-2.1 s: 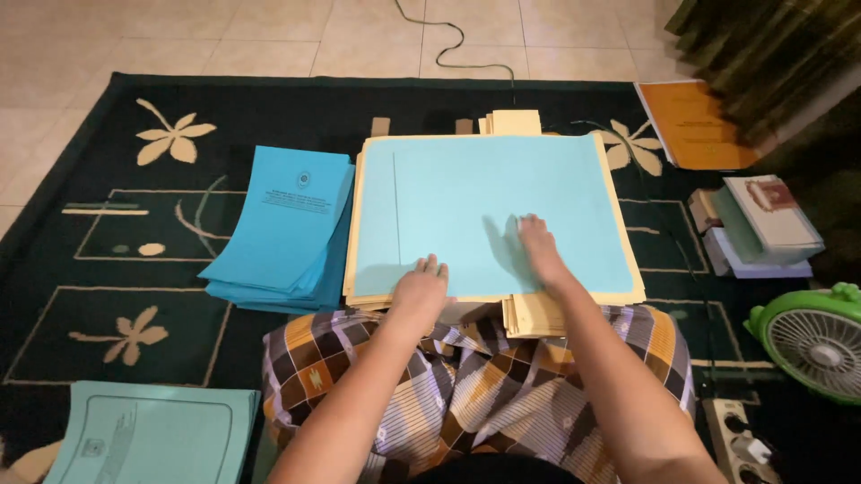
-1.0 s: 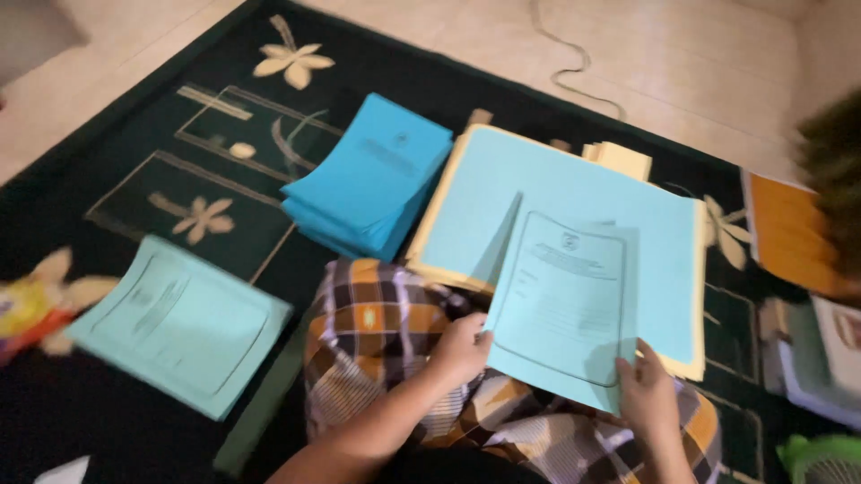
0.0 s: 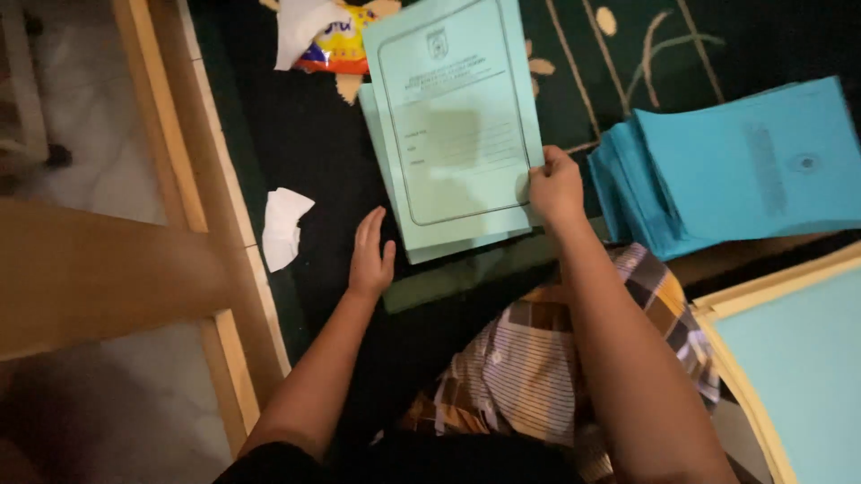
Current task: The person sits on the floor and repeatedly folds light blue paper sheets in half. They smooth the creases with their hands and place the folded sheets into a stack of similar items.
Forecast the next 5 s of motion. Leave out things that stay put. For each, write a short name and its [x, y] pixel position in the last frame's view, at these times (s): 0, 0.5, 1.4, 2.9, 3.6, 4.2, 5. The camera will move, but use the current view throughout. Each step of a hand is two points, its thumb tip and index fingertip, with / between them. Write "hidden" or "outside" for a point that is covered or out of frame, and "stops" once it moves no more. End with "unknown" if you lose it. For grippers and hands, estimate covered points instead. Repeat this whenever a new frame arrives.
light blue printed folder sheet: [455, 124] [444, 152] [441, 155] [542, 237] stops
left hand: [389, 238]/[383, 210] [427, 259]/[406, 214] [429, 262]/[413, 222] unknown
right hand: [534, 168]/[528, 156] [516, 189]/[522, 174] [514, 191]/[523, 174] outside outside outside outside

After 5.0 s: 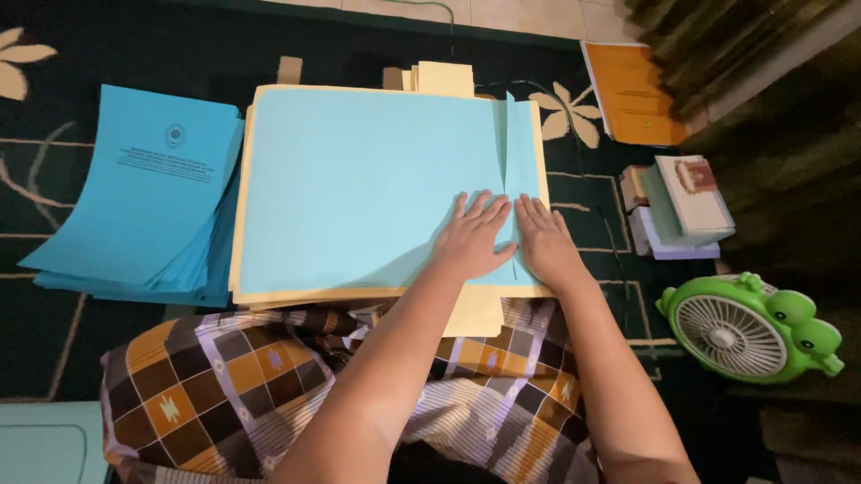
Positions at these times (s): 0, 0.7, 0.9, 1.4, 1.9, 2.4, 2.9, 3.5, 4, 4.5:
light blue printed folder sheet: [390, 191] [393, 192] [390, 195] [388, 201] [391, 200] [391, 192] [392, 201] [395, 187] [413, 182] [456, 150]
left hand: [517, 245]/[510, 205] [502, 222]/[493, 191] [486, 210]/[479, 183] [482, 210]/[476, 181] [485, 207]/[478, 178] [484, 209]/[477, 179] [488, 209]/[479, 178] [458, 229]/[474, 220] [351, 241]/[364, 232] [329, 215]/[348, 209]
right hand: [526, 236]/[516, 206] [508, 186]/[505, 156] [511, 189]/[509, 163] [513, 171]/[513, 148] [511, 188]/[514, 166] [508, 225]/[516, 202] [496, 141]/[500, 127] [512, 269]/[517, 251] [525, 254]/[545, 241] [445, 260]/[420, 234]

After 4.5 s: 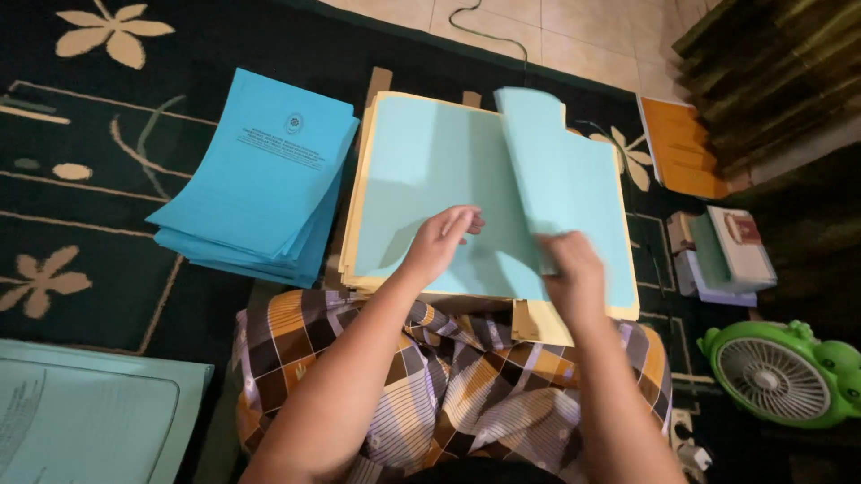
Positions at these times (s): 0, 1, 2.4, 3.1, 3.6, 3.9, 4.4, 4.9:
light blue printed folder sheet: [535, 175] [476, 200] [463, 212] [472, 203] [481, 203] [475, 204] stops
left hand: [469, 215]/[481, 213] [455, 229]/[434, 198] [426, 250]/[398, 223] [443, 236]/[421, 210] [442, 148]/[429, 123] [448, 156]/[433, 129] [437, 232]/[421, 202] [427, 267]/[398, 242]
right hand: [555, 270]/[541, 243] [502, 207]/[518, 182] [408, 151]/[410, 125] [512, 218]/[525, 194] [515, 236]/[524, 212] [513, 180]/[522, 157] [510, 223]/[520, 199] [427, 234]/[428, 202]

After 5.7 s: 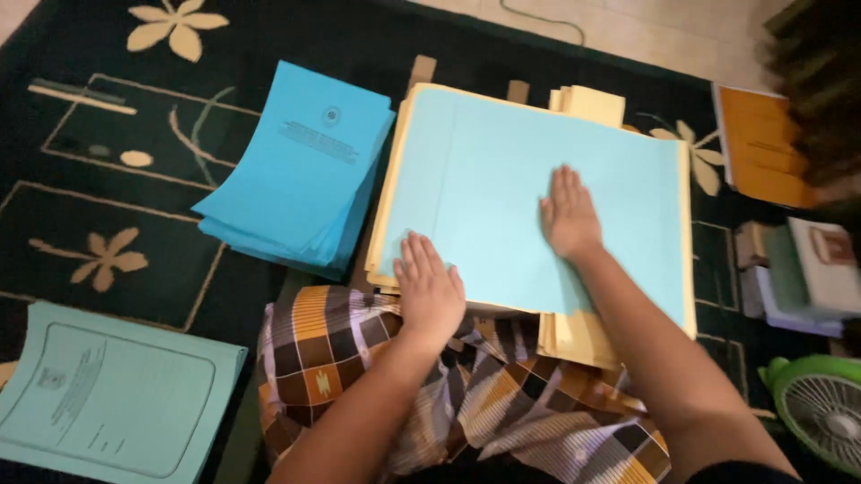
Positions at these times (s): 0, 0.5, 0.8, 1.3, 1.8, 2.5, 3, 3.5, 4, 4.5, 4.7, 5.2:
light blue printed folder sheet: [504, 208] [507, 211] [510, 210] [506, 195] [462, 247] [109, 350] [115, 386] [110, 393] [111, 395] [104, 400] [107, 396] [102, 392]
left hand: [453, 268]/[424, 238] [481, 299]/[470, 257] [482, 285]/[470, 259] [460, 270]/[474, 251] [379, 352]/[383, 380] outside [194, 475]/outside [194, 475]/[131, 482] [195, 473]/[135, 480] [194, 472]/[139, 473] stops
right hand: [543, 198]/[556, 173] [552, 294]/[584, 268] [544, 270]/[573, 259] [588, 272]/[543, 260] [468, 297]/[480, 269] [182, 304]/[176, 300] [187, 326]/[184, 321] [175, 340]/[170, 335] [166, 345]/[163, 334] [154, 380]/[147, 340] [168, 373]/[166, 331] [173, 361]/[175, 326]

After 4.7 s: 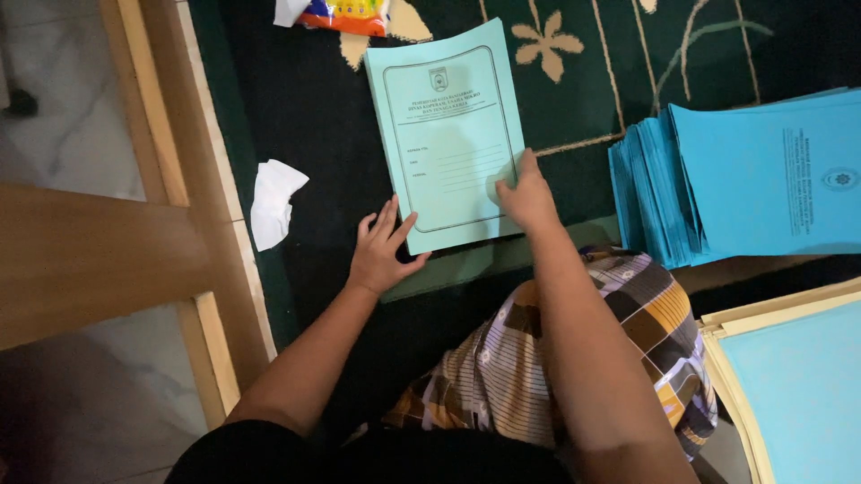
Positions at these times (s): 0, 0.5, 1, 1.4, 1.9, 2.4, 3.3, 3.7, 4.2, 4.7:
light blue printed folder sheet: [448, 140] [438, 134] [413, 122] stops
light blue printed folder sheet: [800, 393] [800, 393] [800, 393] [762, 371] [750, 356] [744, 358] [722, 349] [715, 350] [719, 351] [709, 348]
right hand: [501, 184]/[529, 155] [514, 182]/[536, 159] outside outside outside outside outside outside outside outside

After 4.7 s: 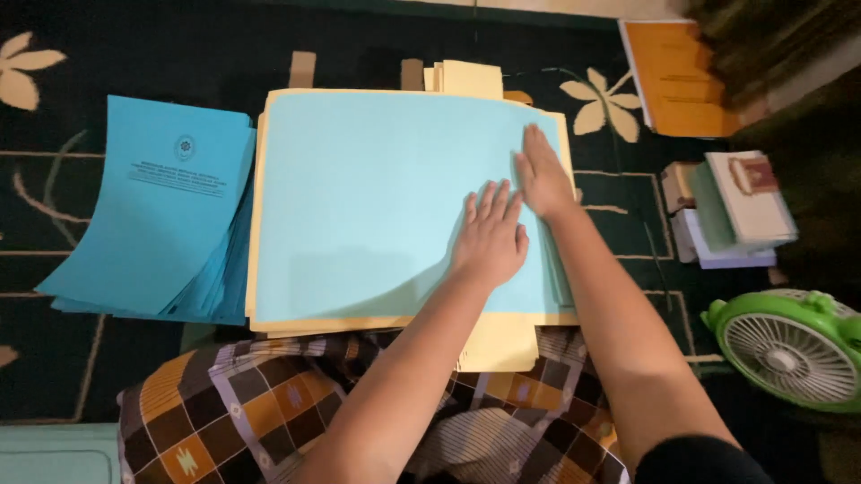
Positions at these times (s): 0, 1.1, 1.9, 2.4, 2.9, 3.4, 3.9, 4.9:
light blue printed folder sheet: [406, 206] [405, 207] [405, 205] [410, 207] [404, 211] [357, 195] [380, 199] [372, 213]
left hand: [522, 228]/[519, 193] [516, 223]/[509, 189] [510, 222]/[503, 190] [509, 223]/[506, 194] [402, 302]/[424, 294] [317, 234]/[345, 223] [273, 258]/[261, 240] [333, 267]/[312, 231]
right hand: [519, 153]/[528, 130] [520, 154]/[529, 131] [516, 154]/[527, 133] [535, 257]/[544, 224] [555, 268]/[571, 251] [358, 331]/[348, 290] [392, 287]/[426, 257] [373, 279]/[348, 248]

